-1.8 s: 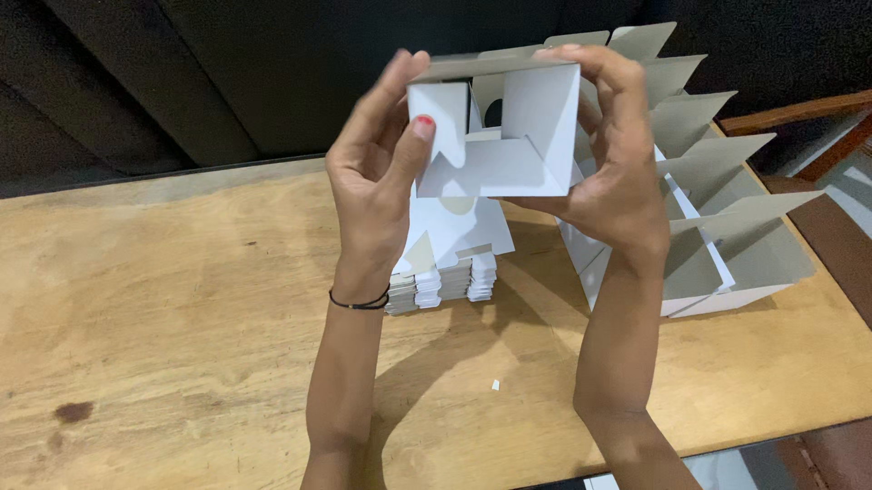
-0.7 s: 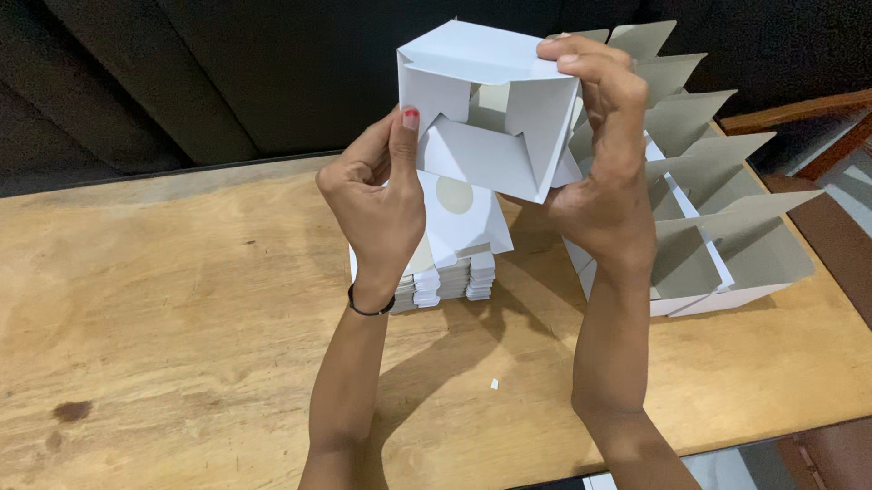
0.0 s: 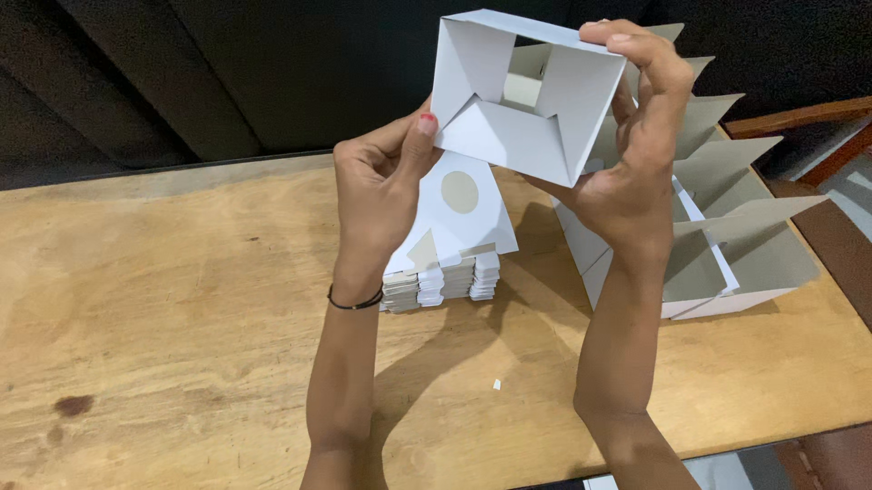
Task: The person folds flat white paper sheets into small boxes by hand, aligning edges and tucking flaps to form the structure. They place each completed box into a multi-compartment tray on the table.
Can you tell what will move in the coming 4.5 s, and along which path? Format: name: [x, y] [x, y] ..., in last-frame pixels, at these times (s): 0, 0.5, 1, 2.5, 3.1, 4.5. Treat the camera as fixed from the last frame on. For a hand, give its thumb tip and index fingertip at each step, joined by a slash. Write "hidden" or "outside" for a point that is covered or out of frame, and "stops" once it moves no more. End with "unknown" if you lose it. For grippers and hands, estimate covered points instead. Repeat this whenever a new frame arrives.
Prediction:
white paper box with oval window: [525, 99] [521, 115] [490, 123] [483, 89] [465, 112] [483, 119]
left hand: [430, 126]/[441, 100] [427, 123]/[434, 97] [409, 117]/[408, 91] [463, 137]/[473, 127] [450, 130]/[455, 116] [481, 144]/[491, 143]
right hand: [507, 166]/[615, 56] [511, 180]/[612, 65] [499, 171]/[564, 84] [445, 170]/[574, 95] [543, 152]/[500, 90] [508, 163]/[519, 141]

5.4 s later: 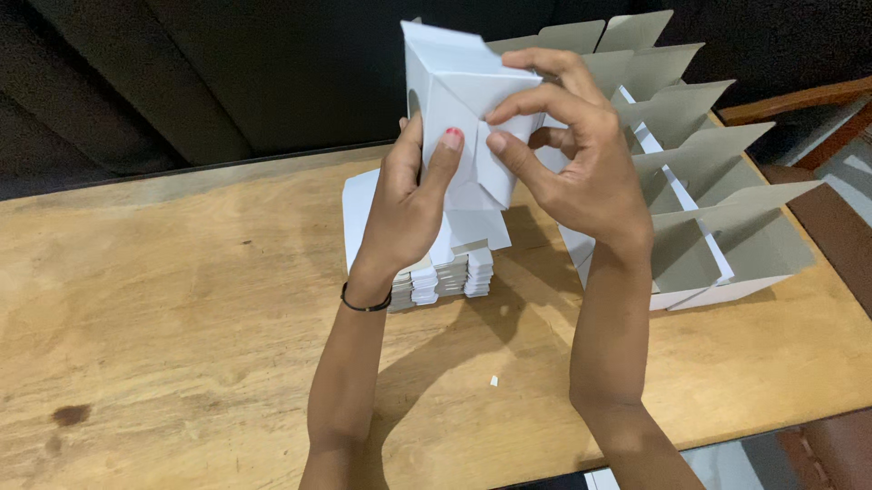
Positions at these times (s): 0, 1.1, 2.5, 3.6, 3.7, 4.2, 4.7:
white paper box with oval window: [470, 120] [471, 116] [435, 81] [395, 82] [392, 81] [383, 82] [384, 78]
left hand: [455, 138]/[471, 129] [475, 150]/[475, 112] [475, 143]/[459, 121] [433, 137]/[412, 102] [422, 131]/[405, 103] [400, 125]/[393, 94] [398, 123]/[391, 91]
right hand: [489, 139]/[491, 132] [514, 108]/[518, 44] [498, 104]/[498, 32] [478, 127]/[467, 45] [484, 143]/[481, 35] [477, 138]/[472, 43] [477, 127]/[461, 61]

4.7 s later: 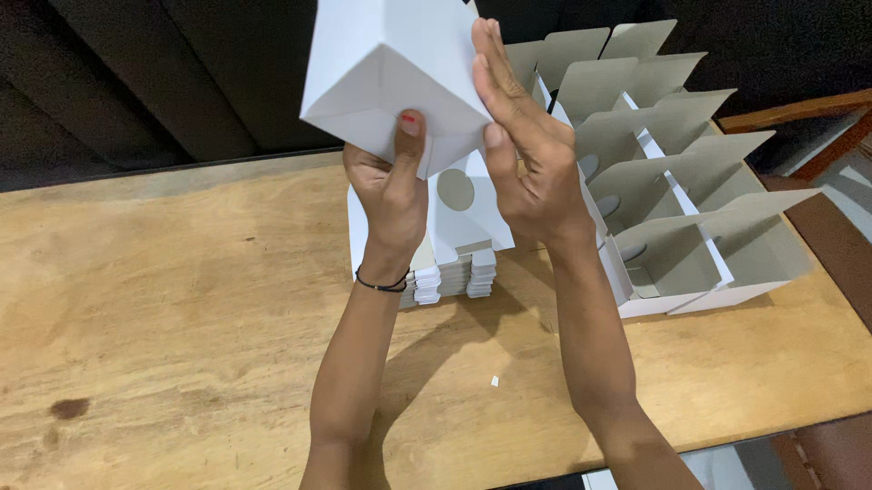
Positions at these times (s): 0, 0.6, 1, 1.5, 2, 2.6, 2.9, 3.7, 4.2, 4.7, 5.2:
white paper box with oval window: [399, 79] [400, 81] [472, 101] [567, 101] [473, 120] [474, 192] [475, 198] [464, 192] [479, 199] [474, 200] [509, 109]
left hand: [412, 124]/[404, 93] [413, 138]/[403, 107] [474, 168]/[466, 167] [537, 237]/[462, 145] [485, 221]/[383, 97] [492, 266]/[438, 125] [497, 265]/[448, 138] [457, 171]/[446, 92] [475, 163]/[466, 124] [482, 154]/[468, 126] [430, 121]/[448, 113]
right hand: [490, 128]/[477, 64] [506, 129]/[482, 77] [620, 133]/[586, 163] [656, 115]/[599, 82] [501, 198]/[568, 40] [518, 287]/[527, 92] [531, 285]/[536, 89] [507, 259]/[549, 75] [503, 261]/[527, 88] [498, 270]/[524, 97] [479, 175]/[620, 47]

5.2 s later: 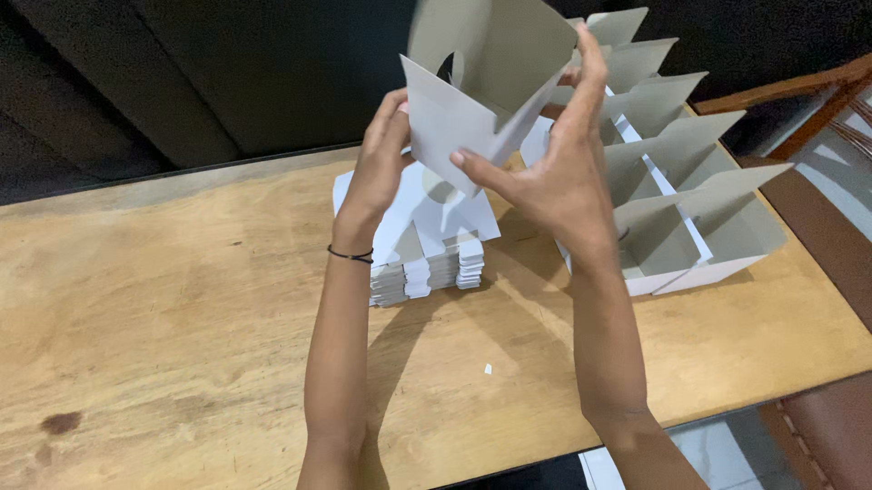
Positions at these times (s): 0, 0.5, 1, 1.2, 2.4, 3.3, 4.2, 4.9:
white paper box with oval window: [484, 98] [525, 94] [511, 101] [506, 106] [510, 149] [510, 129] [510, 129] [501, 128]
left hand: [407, 114]/[425, 106] [464, 233]/[455, 175] [446, 242]/[445, 183] [448, 243]/[446, 181] [448, 242]/[447, 180] [449, 242]/[447, 181] [451, 241]/[448, 180] [403, 192]/[383, 167]
right hand: [457, 164]/[584, 32] [476, 132]/[543, 72] [464, 156]/[516, 135] [466, 161]/[511, 141] [518, 190]/[511, 177] [506, 177]/[504, 161] [509, 185]/[503, 150] [459, 190]/[470, 195]

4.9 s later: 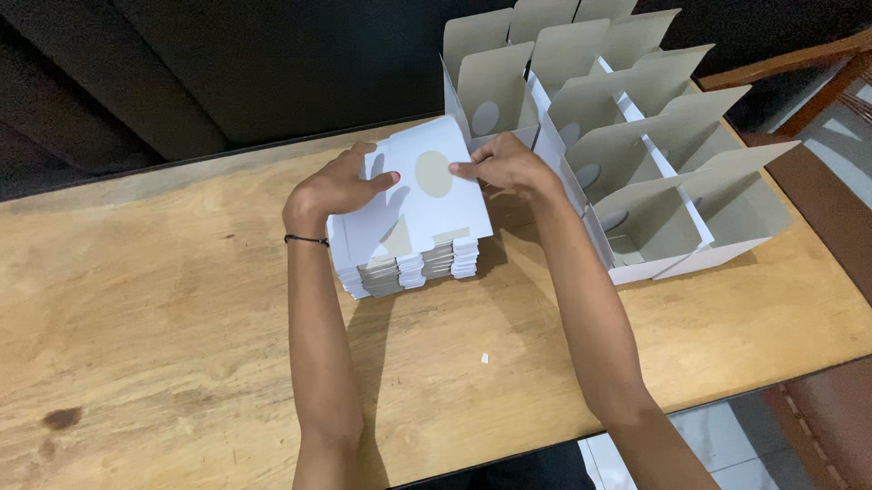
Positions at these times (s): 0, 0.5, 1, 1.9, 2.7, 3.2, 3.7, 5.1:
white paper box blank with oval window: [409, 193] [409, 113] [423, 74] [472, 121] [458, 114] [450, 114] [449, 114] [458, 51]
left hand: [393, 182]/[372, 156] [372, 132]/[375, 109] [412, 127]/[414, 98] [485, 278]/[463, 83] [367, 144]/[385, 119] [332, 98]/[340, 144] [314, 94]/[322, 143] [342, 99]/[328, 150]
right hand: [452, 178]/[463, 183] [486, 103]/[485, 131] [426, 115]/[468, 42] [448, 234]/[469, 102] [479, 128]/[514, 111] [500, 100]/[504, 96] [575, 61]/[588, 114] [595, 53]/[570, 103]

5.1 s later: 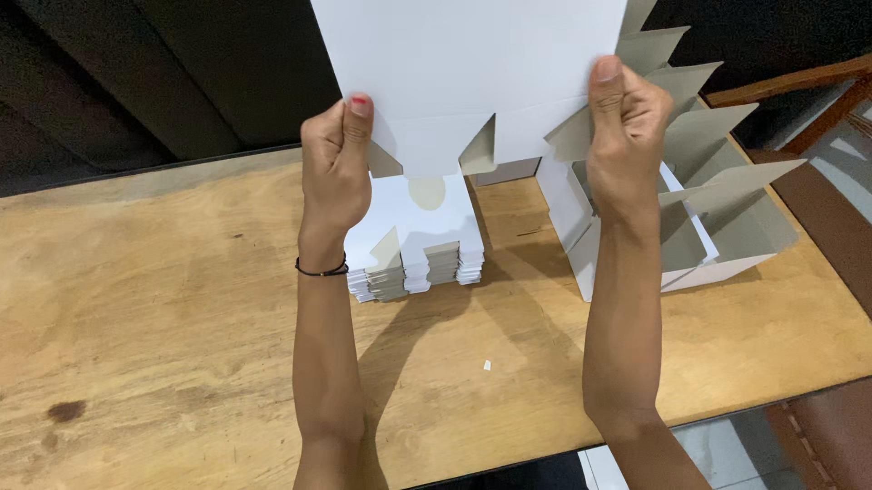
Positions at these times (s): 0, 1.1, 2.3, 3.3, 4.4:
white paper box blank with oval window: [474, 61] [422, 120] [493, 68] [429, 93] [492, 175]
left hand: [359, 104]/[343, 153] [388, 95]/[428, 85] [431, 131]/[408, 50] [416, 132]/[374, 62] [486, 144]/[478, 165]
right hand: [607, 67]/[580, 115] [483, 207]/[474, 108] [565, 77]/[586, 46] [443, 155]/[444, 148] [491, 142]/[489, 150]

